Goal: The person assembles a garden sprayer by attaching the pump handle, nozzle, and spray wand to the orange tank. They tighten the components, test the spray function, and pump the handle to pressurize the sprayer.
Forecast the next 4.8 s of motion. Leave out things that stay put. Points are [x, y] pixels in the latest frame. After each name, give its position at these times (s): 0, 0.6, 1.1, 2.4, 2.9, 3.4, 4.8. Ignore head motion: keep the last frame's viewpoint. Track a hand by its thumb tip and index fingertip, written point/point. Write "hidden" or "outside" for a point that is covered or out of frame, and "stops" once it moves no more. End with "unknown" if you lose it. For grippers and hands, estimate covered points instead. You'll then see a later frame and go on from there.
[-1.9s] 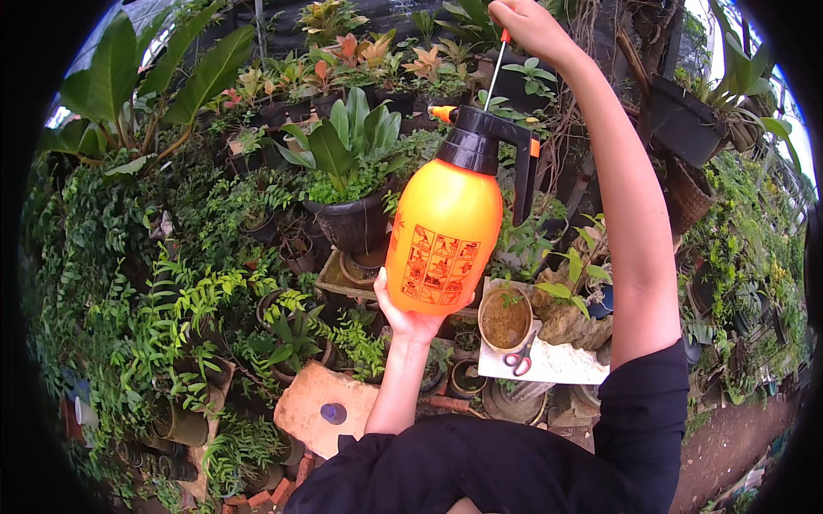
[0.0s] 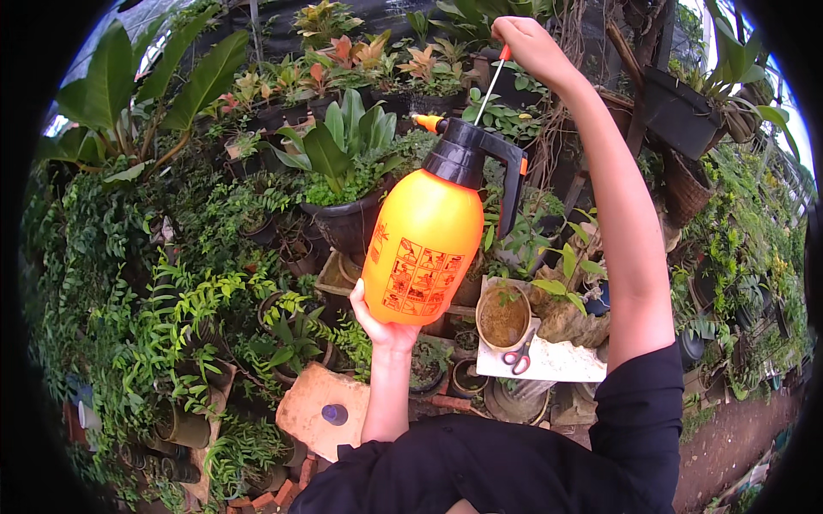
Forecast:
left hand: [358, 281]/[389, 252] [364, 276]/[410, 243] [357, 272]/[404, 235] [362, 286]/[395, 255] [353, 291]/[376, 262] [363, 288]/[390, 260] [376, 281]/[420, 247]
right hand: [496, 24]/[505, 42] [446, 62]/[459, 77] [427, 15]/[454, 32] [459, 47]/[475, 66] outside outside [448, 83]/[463, 102]

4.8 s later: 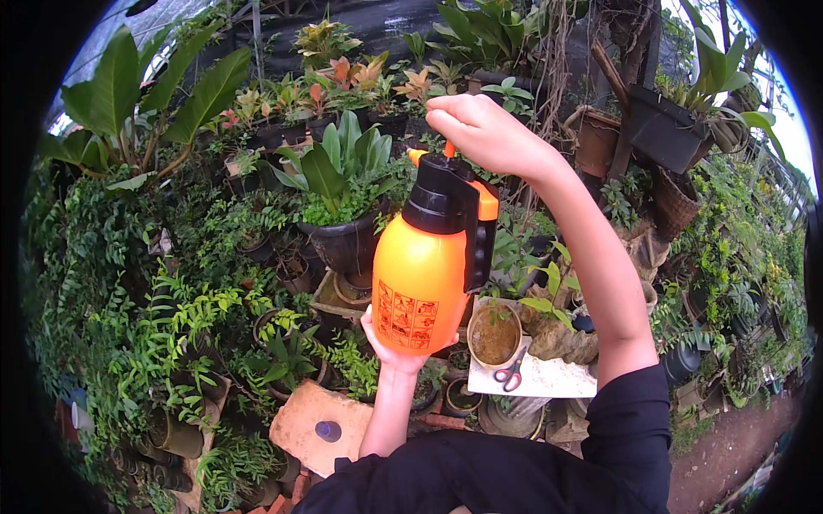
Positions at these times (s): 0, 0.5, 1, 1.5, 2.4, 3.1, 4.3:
orange pump sprayer: [424, 261] [436, 264] [438, 259] [429, 274] [394, 263] [429, 241] [434, 230]
left hand: [367, 302]/[410, 271] [374, 307]/[413, 279] [379, 299]/[426, 272] [376, 309]/[420, 283] [364, 288]/[415, 270] [388, 257]/[431, 245] [392, 261]/[427, 247]
right hand: [433, 113]/[449, 131] [462, 38]/[480, 56] [471, 13]/[485, 38] [458, 23]/[477, 49] [431, 155]/[433, 214] [446, 151]/[428, 185] [476, 165]/[458, 196]

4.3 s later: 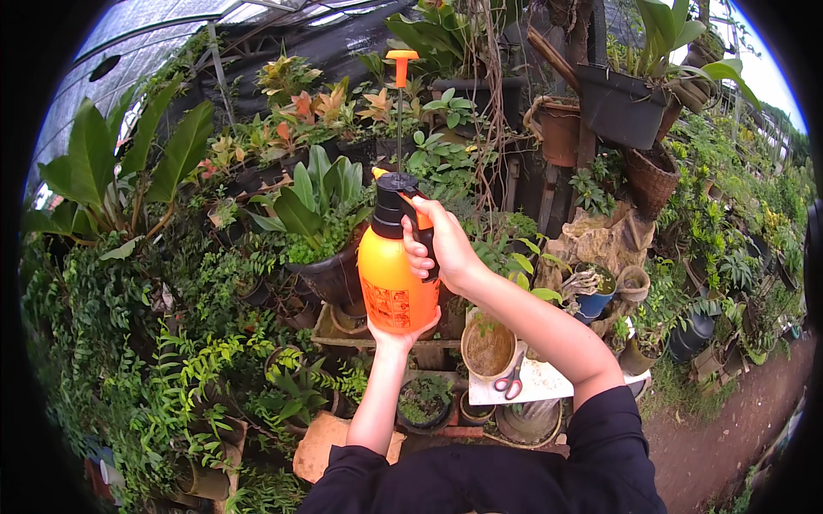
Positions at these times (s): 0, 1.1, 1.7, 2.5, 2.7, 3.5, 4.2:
orange pump sprayer: [399, 261] [427, 304] [426, 310] [415, 302] [413, 300] [423, 311] [425, 340]
left hand: [370, 294]/[402, 274] [383, 333]/[422, 304] [381, 336]/[416, 306] [376, 327]/[412, 301] [376, 325]/[413, 301] [380, 327]/[413, 304] [385, 345]/[409, 327]
right hand: [418, 195]/[407, 229] [416, 201]/[413, 219] [411, 207]/[407, 217] [400, 203]/[397, 211] [398, 201]/[398, 210] [411, 217]/[407, 227] [410, 255]/[410, 266]

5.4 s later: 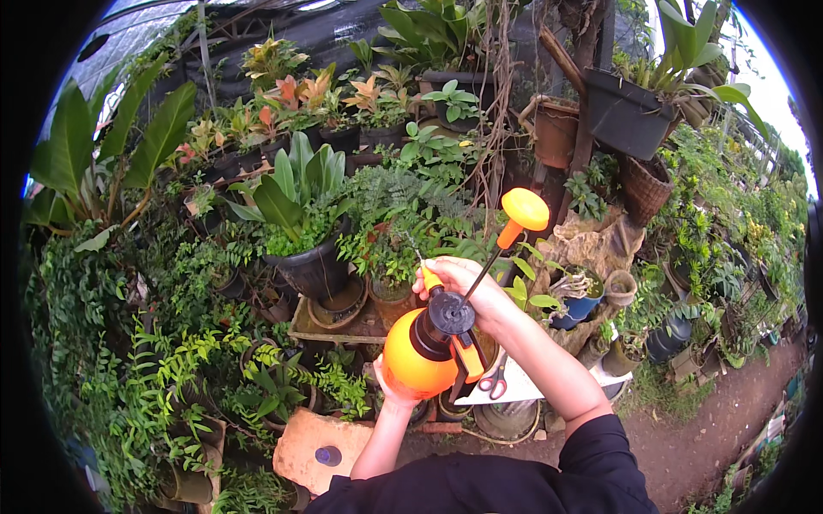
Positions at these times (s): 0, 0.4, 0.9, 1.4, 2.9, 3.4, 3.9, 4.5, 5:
orange pump sprayer: [427, 344] [437, 339] [537, 375] [592, 390] [479, 505] [497, 471] [560, 389] [578, 359] [596, 349]
left hand: [375, 352]/[406, 332] [385, 353]/[427, 332] [491, 374]/[510, 377] [548, 386]/[554, 371] [470, 483]/[506, 486] [495, 459]/[516, 463] [557, 381]/[560, 397] [581, 353]/[584, 370] [584, 349]/[591, 366]
right hand: [433, 263]/[423, 272] [499, 339]/[479, 338] [597, 361]/[579, 385] [635, 375]/[620, 396] [480, 513]/[485, 501] [515, 489]/[515, 475] [633, 362]/[625, 363] [628, 317]/[628, 296] [600, 282]/[601, 286]

